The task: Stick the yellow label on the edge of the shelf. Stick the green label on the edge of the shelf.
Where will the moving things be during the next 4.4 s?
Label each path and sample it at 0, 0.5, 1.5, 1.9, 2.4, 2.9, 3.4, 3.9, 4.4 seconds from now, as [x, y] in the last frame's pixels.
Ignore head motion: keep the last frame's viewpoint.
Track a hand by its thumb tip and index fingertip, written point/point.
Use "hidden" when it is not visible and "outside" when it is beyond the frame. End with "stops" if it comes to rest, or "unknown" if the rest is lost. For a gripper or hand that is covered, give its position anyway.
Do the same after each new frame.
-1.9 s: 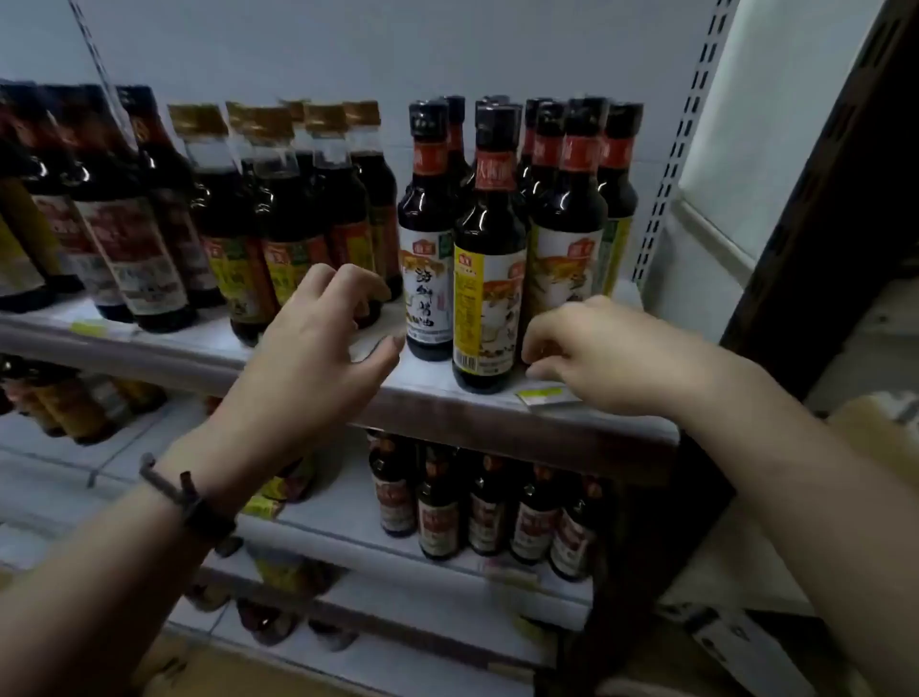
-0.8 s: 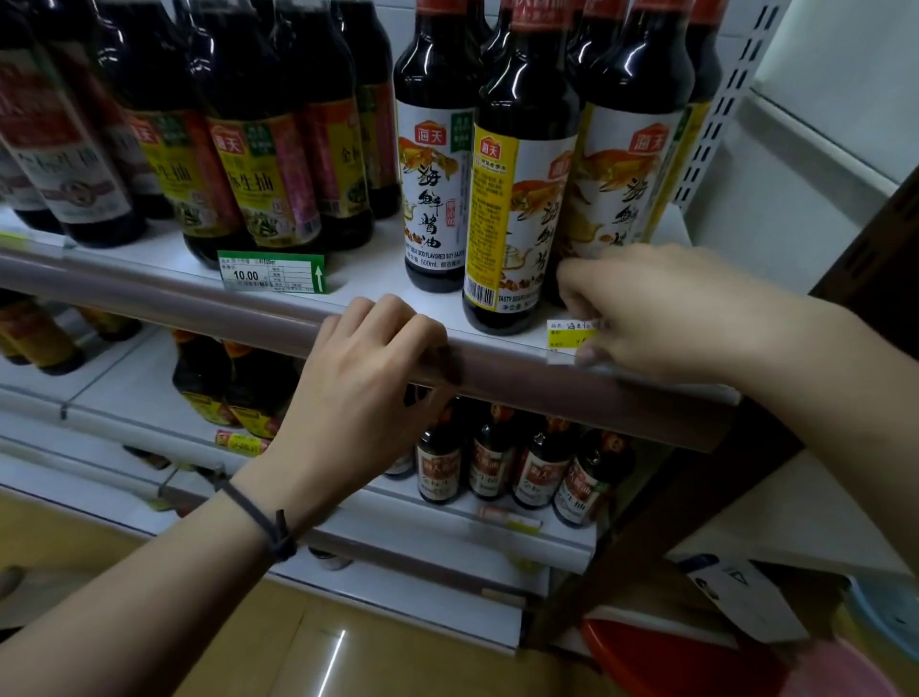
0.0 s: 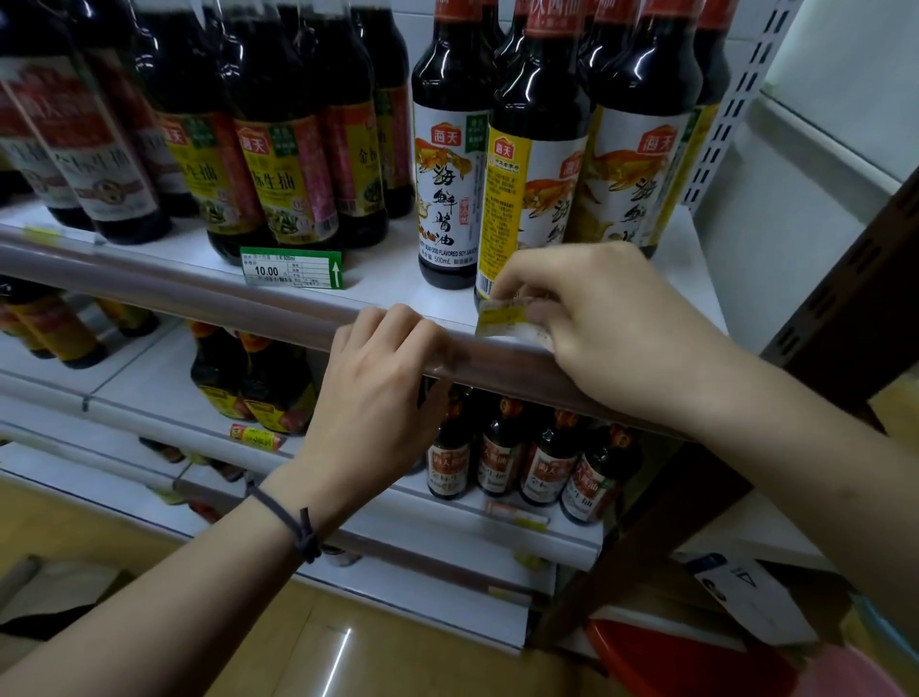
white and yellow price label: [511, 318] [486, 330] [503, 371] [504, 378] [523, 375] [424, 353] [299, 325] stops
green and white price label: [292, 269] [292, 269] [292, 269] [292, 269] [292, 269] [292, 269] [285, 269] [277, 283] [284, 283]
left hand: [437, 378]/[437, 356] [434, 380]/[439, 354] [446, 372]/[444, 354] [456, 374]/[450, 357] [460, 371]/[444, 350] [271, 361]/[267, 328] [193, 315]/[184, 299] [216, 320]/[193, 289] [226, 320]/[193, 288]
right hand: [532, 304]/[489, 295] [498, 327]/[495, 314] [520, 358]/[524, 351] [517, 370]/[545, 362] [521, 379]/[539, 339] [362, 315]/[365, 290] [292, 257]/[309, 241] [279, 265]/[299, 265] [293, 268]/[302, 278]

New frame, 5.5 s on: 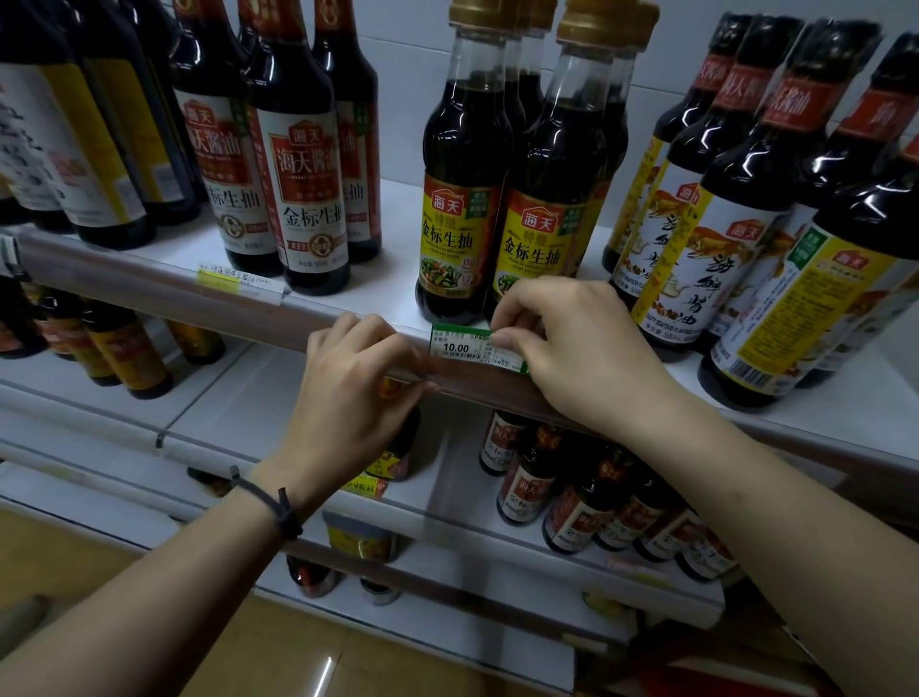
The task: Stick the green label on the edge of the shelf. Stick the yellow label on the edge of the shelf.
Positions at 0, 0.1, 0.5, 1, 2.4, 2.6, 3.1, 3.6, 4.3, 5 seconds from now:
green and white price label: [478, 348] [477, 351] [472, 366] [471, 379] hidden hidden hidden [479, 390] stops
white and yellow price label: [240, 283] [240, 283] [240, 283] [240, 283] [240, 283] [240, 283] [240, 283] [229, 281] [211, 259] [246, 282]
left hand: [429, 383]/[412, 374] [429, 382]/[410, 374] [434, 380]/[412, 369] [434, 381]/[417, 368] [328, 378]/[335, 368] [241, 331]/[252, 359] [180, 268]/[176, 297] [198, 282]/[172, 294] [210, 315]/[195, 295] [204, 317]/[193, 301]
right hand: [489, 330]/[492, 329] [490, 335]/[492, 335] [488, 355]/[492, 347] [485, 372]/[494, 349] [406, 351]/[409, 354] [343, 327]/[346, 333] [233, 269]/[247, 271] [245, 263]/[258, 273] [229, 243]/[228, 245] [272, 273]/[260, 271]

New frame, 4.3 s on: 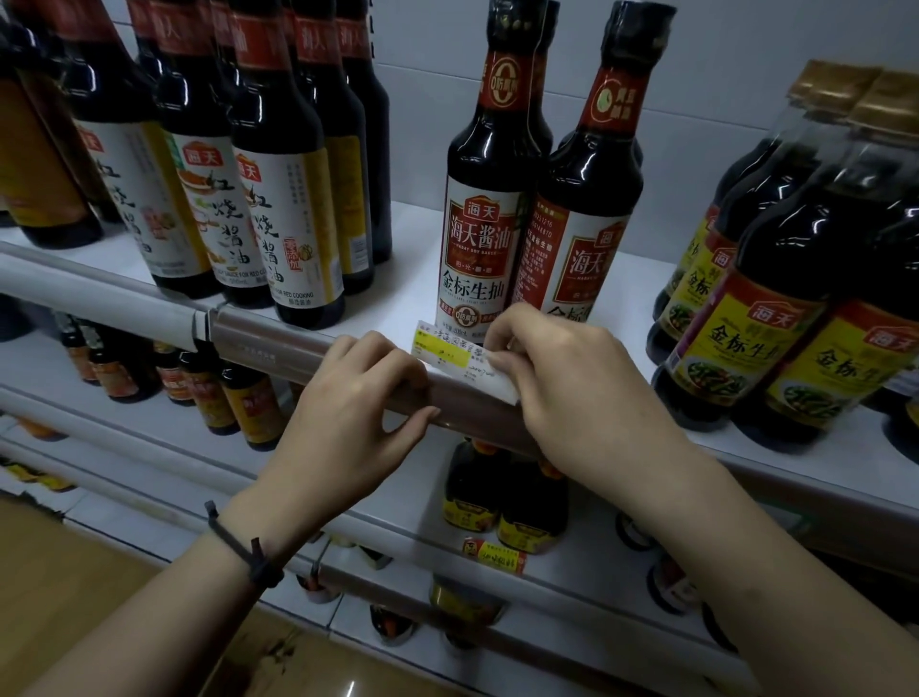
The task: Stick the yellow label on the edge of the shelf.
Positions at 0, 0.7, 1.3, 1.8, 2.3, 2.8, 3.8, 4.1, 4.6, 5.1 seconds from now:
white and yellow price label: [462, 361] [481, 378] [464, 393] [463, 403] [464, 413] [468, 416] [472, 416] [485, 425] stops
left hand: [433, 411]/[417, 388] [429, 414]/[414, 394] [432, 416]/[414, 396] [435, 416]/[413, 392] [435, 418]/[418, 392] [441, 421]/[430, 383] [425, 426]/[423, 385] [470, 481]/[471, 430] outside/[859, 653] outside/[858, 670]
right hand: [493, 347]/[490, 348] [518, 372]/[505, 370] [503, 388]/[493, 385] [522, 422]/[505, 409] [521, 430]/[505, 414] [519, 434]/[507, 414] [524, 431]/[523, 418] [588, 461]/[571, 435] outside outside

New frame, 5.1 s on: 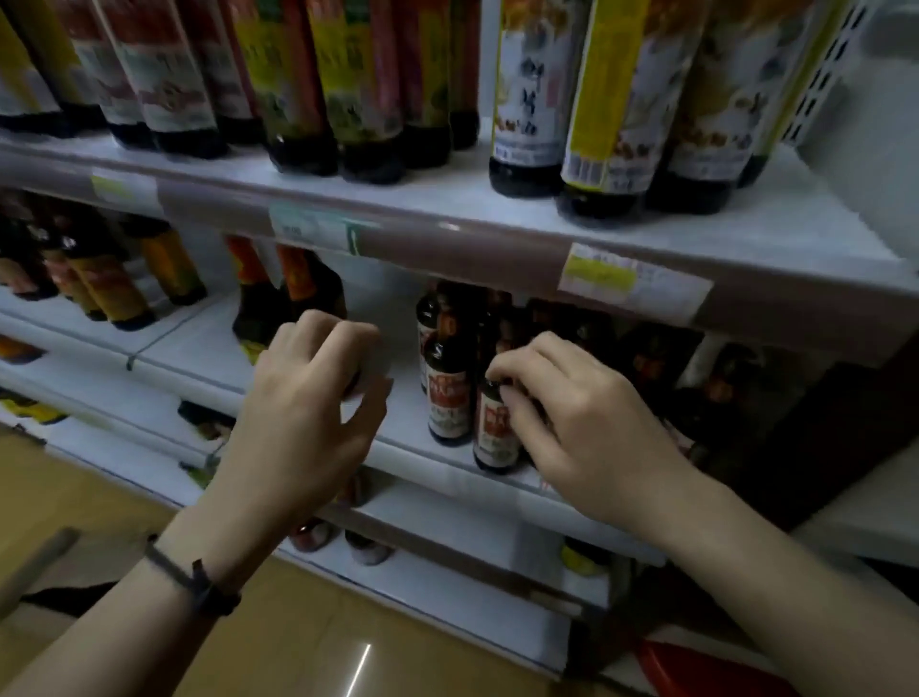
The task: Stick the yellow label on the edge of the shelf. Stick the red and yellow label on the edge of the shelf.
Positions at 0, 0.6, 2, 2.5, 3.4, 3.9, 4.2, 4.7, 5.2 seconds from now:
red-bordered label with yellow patch: hidden [572, 504] [573, 508] [564, 485] [527, 510] [527, 510] [530, 516] [530, 524] [529, 529]
left hand: [383, 384]/[376, 350] [487, 520]/[484, 506] [516, 524]/[505, 488] [515, 519]/[501, 485] [510, 512]/[491, 493] [511, 513]/[493, 489] stops
right hand: [510, 389]/[493, 374] [571, 480]/[558, 475] [537, 498]/[550, 491] [562, 465]/[538, 448] [539, 499]/[538, 497] [539, 499]/[536, 493] [542, 503]/[543, 498] [552, 516]/[558, 508] [556, 518]/[557, 508]

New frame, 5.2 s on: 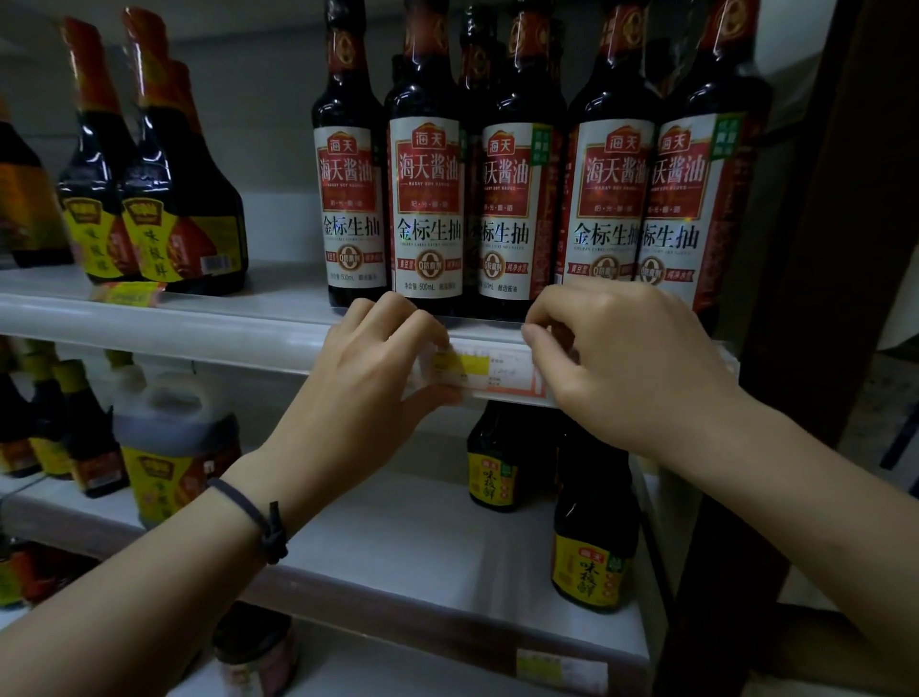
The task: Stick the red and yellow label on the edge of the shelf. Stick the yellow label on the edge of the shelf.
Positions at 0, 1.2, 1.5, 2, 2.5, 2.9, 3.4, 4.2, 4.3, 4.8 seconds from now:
yellow handwritten label with red ends: [128, 293] [128, 293] [128, 293] [124, 296] [120, 290] [108, 251] [86, 261] [87, 298] [86, 303] [87, 319]
left hand: [453, 391]/[434, 342] [14, 368]/[6, 332] [80, 322]/[73, 298] [88, 338]/[67, 306] [79, 342]/[60, 305] [89, 339]/[71, 307] [88, 340]/[66, 308] [80, 344]/[60, 310] [82, 343]/[62, 309] [89, 347]/[70, 304]
right hand: [527, 318]/[528, 328] [118, 281]/[114, 278] [115, 252]/[116, 255] [111, 289]/[123, 279] [123, 279]/[118, 275] [129, 238]/[104, 228] [93, 246]/[90, 243] [86, 290]/[103, 286] [83, 298]/[102, 287] [82, 288]/[102, 290]

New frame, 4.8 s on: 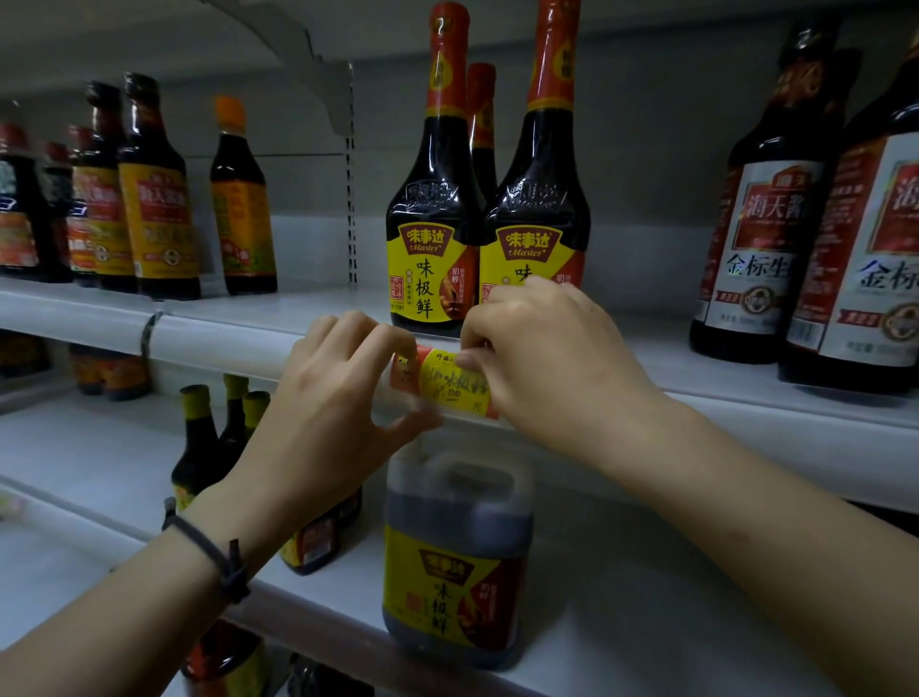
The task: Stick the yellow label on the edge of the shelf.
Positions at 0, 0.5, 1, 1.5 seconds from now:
right hand: [453, 341]/[466, 343] [468, 379]/[479, 354] [470, 383]/[485, 365] [488, 387]/[489, 369]

